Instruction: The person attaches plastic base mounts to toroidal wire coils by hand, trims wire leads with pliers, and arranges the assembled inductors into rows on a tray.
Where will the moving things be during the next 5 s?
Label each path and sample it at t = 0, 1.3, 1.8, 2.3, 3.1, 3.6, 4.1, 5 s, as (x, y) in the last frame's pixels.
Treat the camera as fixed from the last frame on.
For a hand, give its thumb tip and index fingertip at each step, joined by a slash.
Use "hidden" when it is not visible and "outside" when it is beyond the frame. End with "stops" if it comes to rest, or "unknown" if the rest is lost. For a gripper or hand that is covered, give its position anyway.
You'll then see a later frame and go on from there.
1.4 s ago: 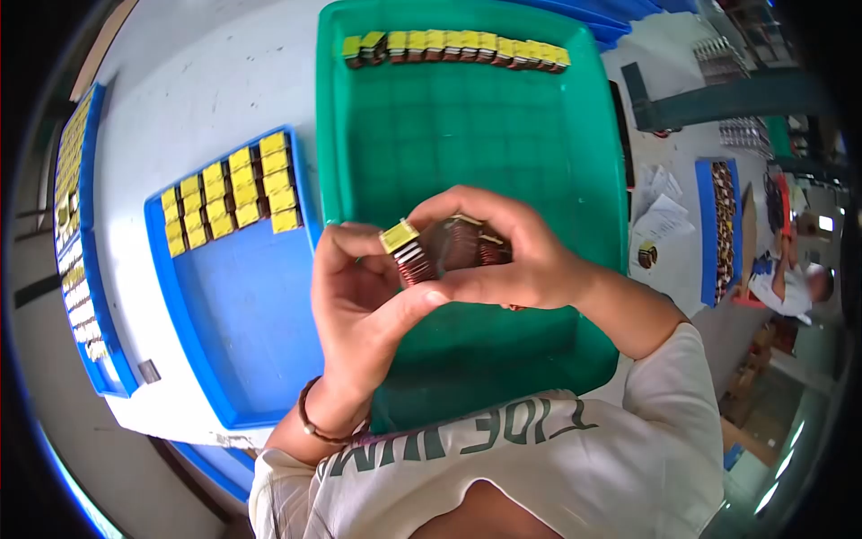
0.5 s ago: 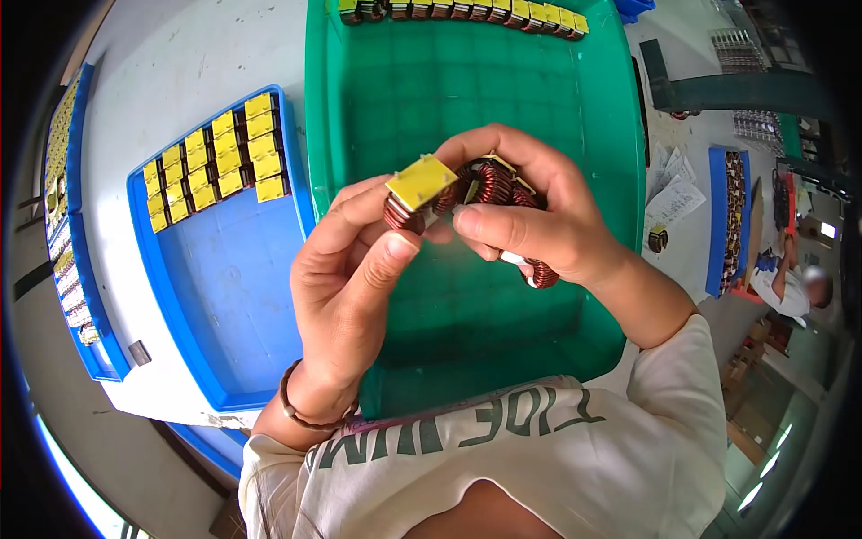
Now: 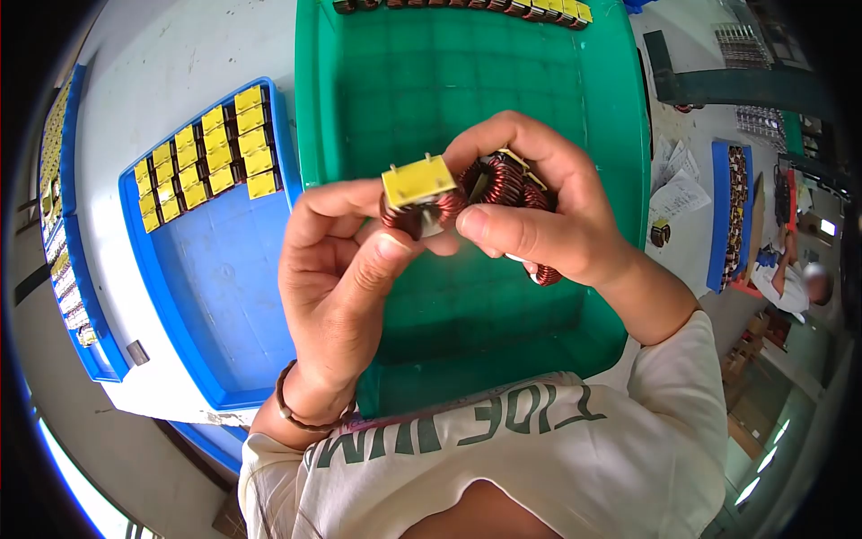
copper toroidal inductor with yellow base: (422, 197) (402, 205) (365, 242) (361, 250) (364, 250) (358, 251) (347, 256) (365, 266)
copper toroidal inductor with yellow base: (496, 179) (483, 137) (445, 200) (432, 207) (436, 214) (413, 212) (398, 224) (421, 270)
copper toroidal inductor with yellow base: (533, 195) (520, 186) (511, 182) (505, 188) (526, 169) (492, 138) (476, 209) (442, 212)
copper toroidal inductor with yellow base: hidden (544, 219) (525, 246) (511, 246) (528, 233) (531, 175) (537, 192) (532, 220)
copper toroidal inductor with yellow base: (543, 271) (556, 255) (544, 270) (537, 270) (544, 261) (426, 310) stops
left hand: (409, 261)/(391, 189) (367, 226)/(404, 173) (441, 265)/(402, 199) (444, 270)/(399, 206) (423, 248)/(405, 186) (414, 240)/(403, 181) (384, 221)/(394, 183) (423, 253)/(412, 205)
right hand: (471, 230)/(449, 171) (513, 151)/(452, 98) (481, 221)/(425, 151) (461, 231)/(428, 177) (479, 215)/(474, 176) (518, 118)/(478, 128) (474, 223)/(458, 170) (469, 251)/(423, 167)

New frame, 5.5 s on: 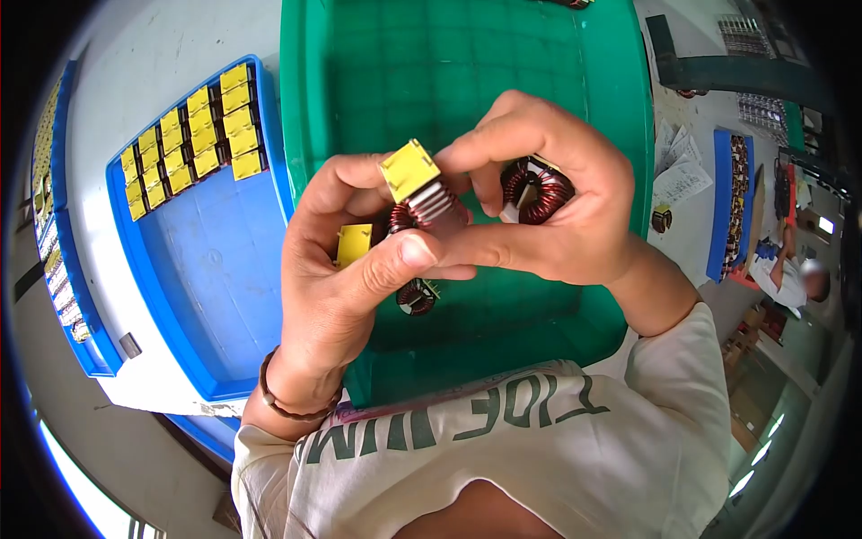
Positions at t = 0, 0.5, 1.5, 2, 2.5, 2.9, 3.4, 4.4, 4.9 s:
copper toroidal inductor with yellow base: (356, 244) (346, 242) (346, 266) (351, 261) (346, 250) (333, 257) (346, 277) (359, 278) (377, 290)
copper toroidal inductor with yellow base: (403, 222) (416, 247) (416, 252) (417, 234) (424, 237) (408, 256) (382, 257) (392, 259) (403, 283)
copper toroidal inductor with yellow base: (423, 187) (404, 191) (378, 196) (366, 195) (354, 194) (331, 200) (350, 219) (368, 216) (397, 243)
copper toroidal inductor with yellow base: (536, 190) (498, 101) (476, 120) (468, 130) (458, 155) (466, 193) (464, 230) (473, 234) (489, 243)
left hand: (417, 242)/(406, 159) (392, 217)/(409, 141) (328, 202)/(422, 146) (325, 204)/(402, 138) (394, 217)/(397, 148) (381, 214)/(362, 141) (414, 246)/(391, 172) (419, 247)/(410, 183) (443, 266)/(426, 198)
right hand: (445, 253)/(448, 173) (492, 116)/(473, 69) (498, 131)/(448, 82) (496, 142)/(437, 104) (493, 157)/(440, 125) (483, 183)/(442, 180) (481, 214)/(461, 211) (496, 229)/(490, 195) (500, 238)/(502, 206)

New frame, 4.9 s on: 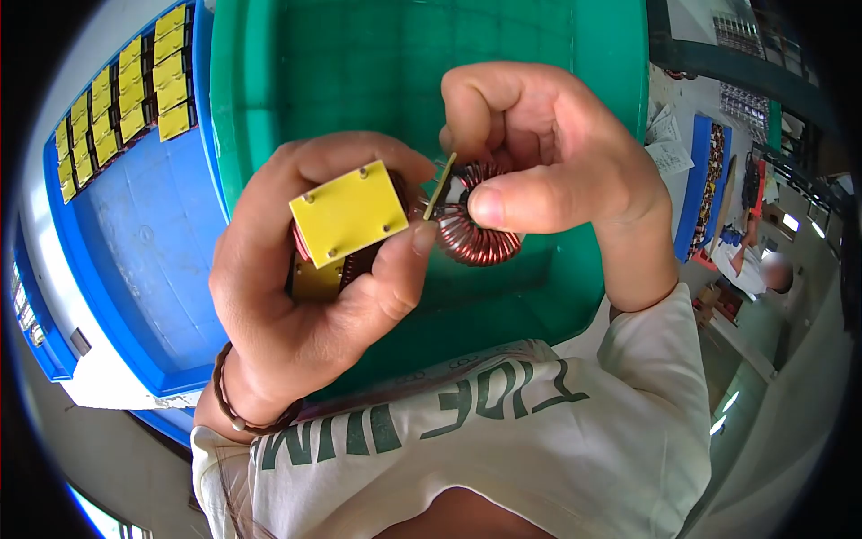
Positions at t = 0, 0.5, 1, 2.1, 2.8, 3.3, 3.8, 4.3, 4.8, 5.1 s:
copper toroidal inductor with yellow base: (321, 279) (310, 264) (306, 275) (307, 270) (309, 277) (313, 275) (316, 270) (303, 272) (277, 254) (278, 253)
copper toroidal inductor with yellow base: (356, 268) (349, 249) (343, 262) (342, 261) hidden hidden hidden hidden hidden hidden
copper toroidal inductor with yellow base: (347, 213) (329, 187) (324, 188) (343, 192) (349, 208) (351, 205) (354, 198) (323, 198) (273, 169) (274, 168)
copper toroidal inductor with yellow base: (474, 214) (444, 199) (450, 211) (446, 206) (458, 211) (463, 209) (461, 206) (453, 201) (424, 166) (417, 161)
left hand: (410, 244)/(389, 150) (396, 228)/(370, 137) (388, 242)/(365, 146) (393, 238)/(375, 150) (394, 249)/(382, 164) (405, 250)/(388, 166) (403, 241)/(384, 157) (390, 237)/(362, 141) (394, 216)/(337, 116) (397, 210)/(335, 112)
right hand: (490, 209)/(491, 166) (463, 185)/(467, 172) (469, 195)/(471, 162) (463, 189)/(459, 152) (458, 209)/(476, 173) (458, 204)/(475, 175) (477, 194)/(471, 159) (474, 204)/(460, 145) (445, 259)/(486, 127) (439, 248)/(469, 134)

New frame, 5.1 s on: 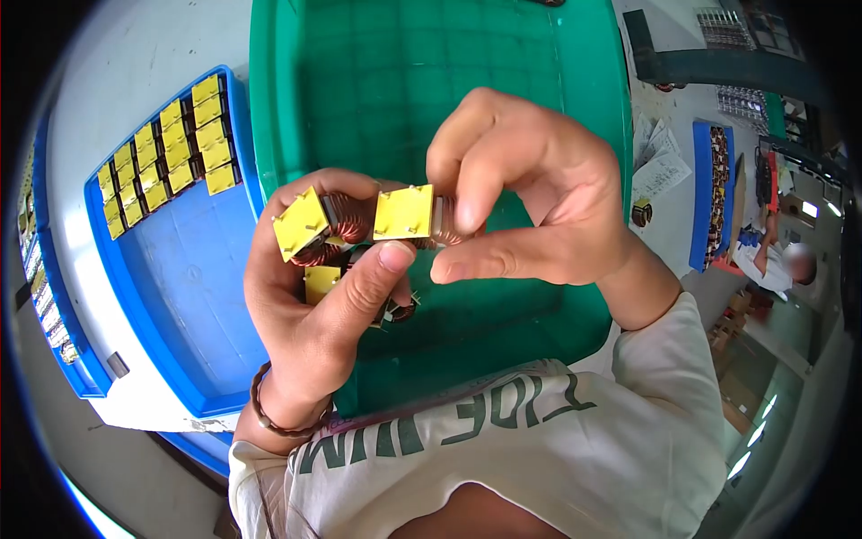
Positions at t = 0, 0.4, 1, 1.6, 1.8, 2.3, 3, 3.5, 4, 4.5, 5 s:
copper toroidal inductor with yellow base: (323, 284) (209, 302) (140, 312) (153, 262) (160, 255) (160, 254) (131, 308) (124, 333) (126, 287) (128, 267) (124, 269)
copper toroidal inductor with yellow base: hidden (255, 356) hidden hidden hidden hidden (123, 286) (132, 311) (141, 257) (141, 233) (141, 233)
copper toroidal inductor with yellow base: (318, 225) (187, 274) (154, 271) (163, 233) (167, 225) (165, 219) stops
copper toroidal inductor with yellow base: (418, 216) (417, 167) (310, 284) (172, 230) (184, 215) (188, 199) stops
left hand: (407, 251)/(357, 183) (196, 296)/(218, 219) (168, 280)/(145, 253) (169, 244)/(150, 231) (172, 240)/(153, 225) (168, 233)/(148, 224) (115, 268)/(120, 256) (131, 307)/(131, 283) (153, 262)/(138, 254) (150, 252)/(130, 247) (126, 295)/(121, 284)
right hand: (441, 278)/(443, 198) (422, 214)/(394, 116) (340, 340)/(276, 242) (186, 254)/(150, 232) (185, 217)/(160, 213) (191, 200)/(171, 195) outside outside outside (424, 324)/(400, 300) (426, 332)/(406, 309)

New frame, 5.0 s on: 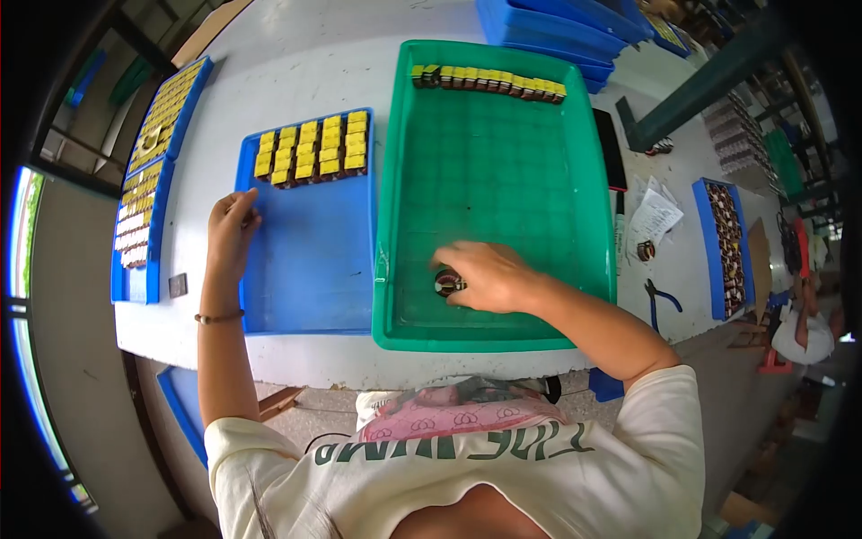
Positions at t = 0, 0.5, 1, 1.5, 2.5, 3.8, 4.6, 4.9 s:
copper toroidal inductor with yellow base: (256, 192) (251, 192) (261, 180) (264, 172) hidden hidden hidden hidden
copper toroidal inductor with yellow base: (448, 283) (456, 279) (455, 256) (465, 255) (468, 266) stops
large green plastic tray: (492, 195) (492, 195) (492, 195) (492, 195) (492, 195) (484, 211) stops
smartphone in red case: (610, 148) (610, 148) (610, 148) (610, 148) (610, 148) (610, 148) (605, 133) (603, 131)
left hand: (256, 197)/(251, 196) (251, 200)/(245, 181) (262, 192)/(252, 170) (268, 174)/(263, 174) (255, 166)/(251, 166) (489, 367)/(490, 341) (495, 384)/(505, 360) (496, 384)/(507, 360)
right hand: (460, 297)/(449, 274) (468, 292)/(453, 268) (462, 271)/(451, 256) (471, 264)/(461, 251) (657, 257)/(659, 249) (624, 272)/(629, 266) (593, 154)/(629, 148) (591, 154)/(629, 144)

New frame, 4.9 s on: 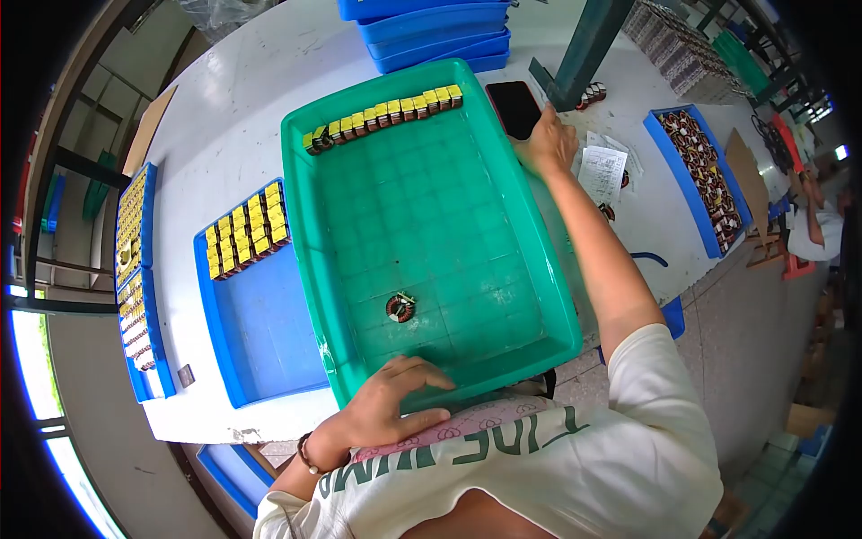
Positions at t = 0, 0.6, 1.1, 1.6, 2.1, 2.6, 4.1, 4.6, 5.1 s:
row of yellow-based inductors: (381, 116) (381, 116) (375, 120) (379, 118) (380, 118) (380, 124) (384, 239) (377, 251) (375, 256)
copper toroidal inductor with yellow base: hidden hidden hidden hidden hidden hidden hidden (364, 286) (375, 308)
smartphone in red case: (513, 108) (524, 124) stops
left hand: (444, 415)/(450, 389) (425, 336)/(432, 318) (354, 149)/(328, 133) (350, 132)/(323, 135) (355, 128)/(333, 127) (367, 140)/(354, 120) (377, 291)/(358, 255) (360, 300)/(356, 277) (372, 328)/(361, 298)
right hand: (511, 137)/(549, 109) (431, 113)/(439, 87) (417, 117)/(432, 91) (413, 120)/(428, 98) (401, 130)/(410, 105) (389, 134)/(388, 110) (411, 249)/(395, 211) (405, 286)/(389, 266) (397, 309)/(385, 283)

